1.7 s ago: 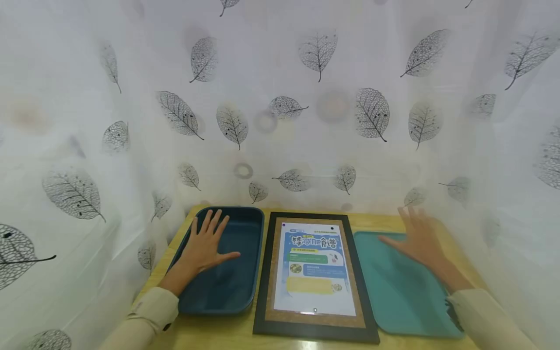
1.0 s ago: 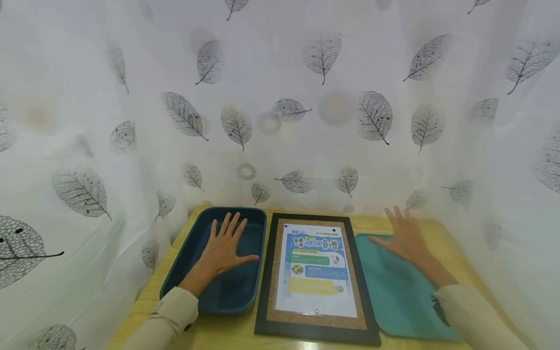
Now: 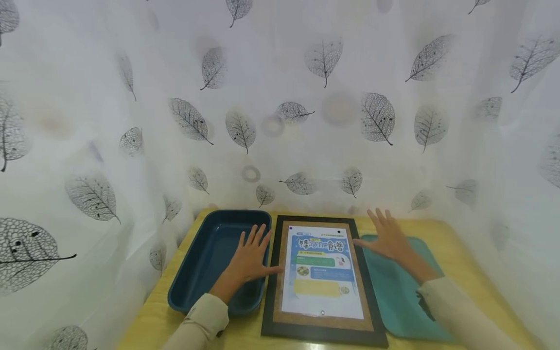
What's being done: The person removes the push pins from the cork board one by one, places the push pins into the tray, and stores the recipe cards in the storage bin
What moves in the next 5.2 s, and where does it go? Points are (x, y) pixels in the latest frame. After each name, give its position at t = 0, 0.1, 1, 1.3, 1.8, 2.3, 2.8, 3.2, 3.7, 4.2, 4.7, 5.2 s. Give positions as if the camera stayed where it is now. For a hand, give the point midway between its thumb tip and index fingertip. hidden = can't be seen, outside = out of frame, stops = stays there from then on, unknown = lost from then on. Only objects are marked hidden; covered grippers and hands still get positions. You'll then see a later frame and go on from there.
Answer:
left hand: (276, 250) (278, 251) (292, 259) (295, 260) (301, 261) (303, 265) stops
right hand: (362, 226) (361, 226) (347, 230) (345, 230) (336, 231) (333, 233) (327, 234) (320, 234) (314, 232) (310, 232) (306, 232) (304, 232)

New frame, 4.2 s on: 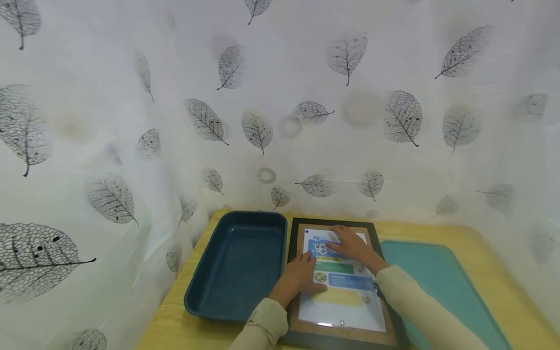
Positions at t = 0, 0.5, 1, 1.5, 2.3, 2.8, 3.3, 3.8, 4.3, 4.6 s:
right hand: (328, 236) (323, 236) (321, 236) (318, 236) (310, 235) stops

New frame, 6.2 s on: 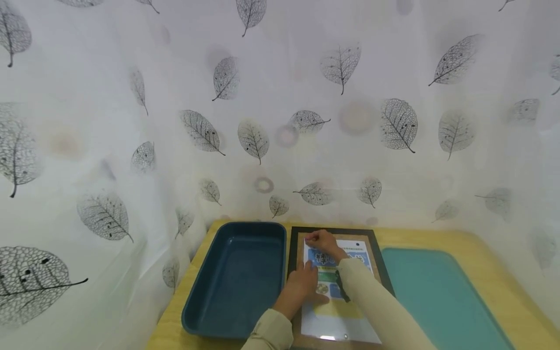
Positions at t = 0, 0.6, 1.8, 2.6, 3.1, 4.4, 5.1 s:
purple push pin: (306, 239) (306, 239) (306, 239) (309, 236) (314, 231) (366, 237) (383, 247)
right hand: (307, 242) (306, 242) (308, 242) (310, 241) (314, 234) (366, 239) (385, 248)

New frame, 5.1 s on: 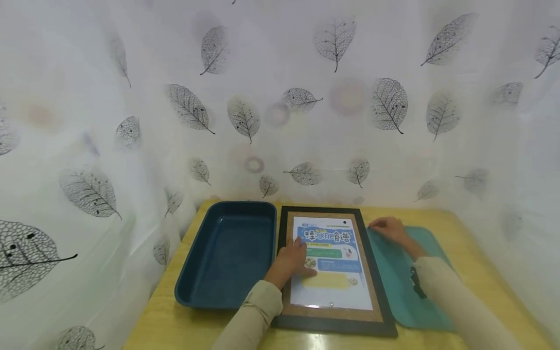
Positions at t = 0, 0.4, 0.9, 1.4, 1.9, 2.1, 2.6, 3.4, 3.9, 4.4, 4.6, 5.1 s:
right hand: (371, 228) (371, 231) (372, 232) (364, 225) (349, 223) (344, 224) (343, 225) (344, 224) (344, 224) (346, 223) (347, 223) (353, 225)

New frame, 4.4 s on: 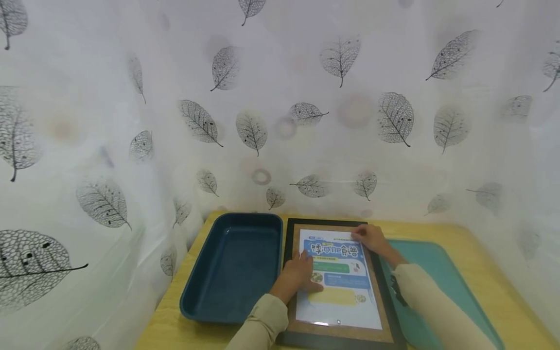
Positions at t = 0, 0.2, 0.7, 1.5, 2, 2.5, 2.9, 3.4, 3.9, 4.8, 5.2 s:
black push pin: (353, 234) (354, 233) (360, 233) (375, 242) (379, 251) (381, 255) (382, 256) hidden hidden (381, 255) (381, 255)
right hand: (353, 235) (355, 235) (361, 238) (377, 244) (381, 252) (382, 257) (382, 256) (375, 261) (366, 269) (355, 281) (351, 287)

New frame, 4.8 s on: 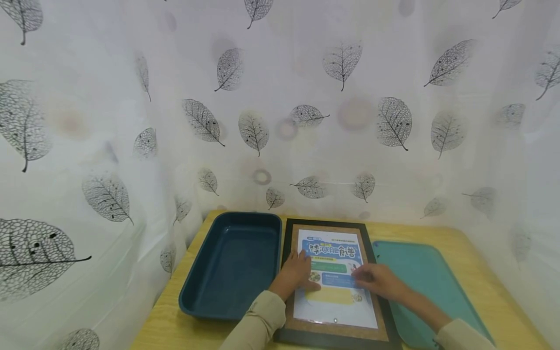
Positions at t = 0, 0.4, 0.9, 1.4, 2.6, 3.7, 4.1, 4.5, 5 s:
right hand: (353, 281) (349, 287) (343, 296) (340, 303) (334, 320) stops

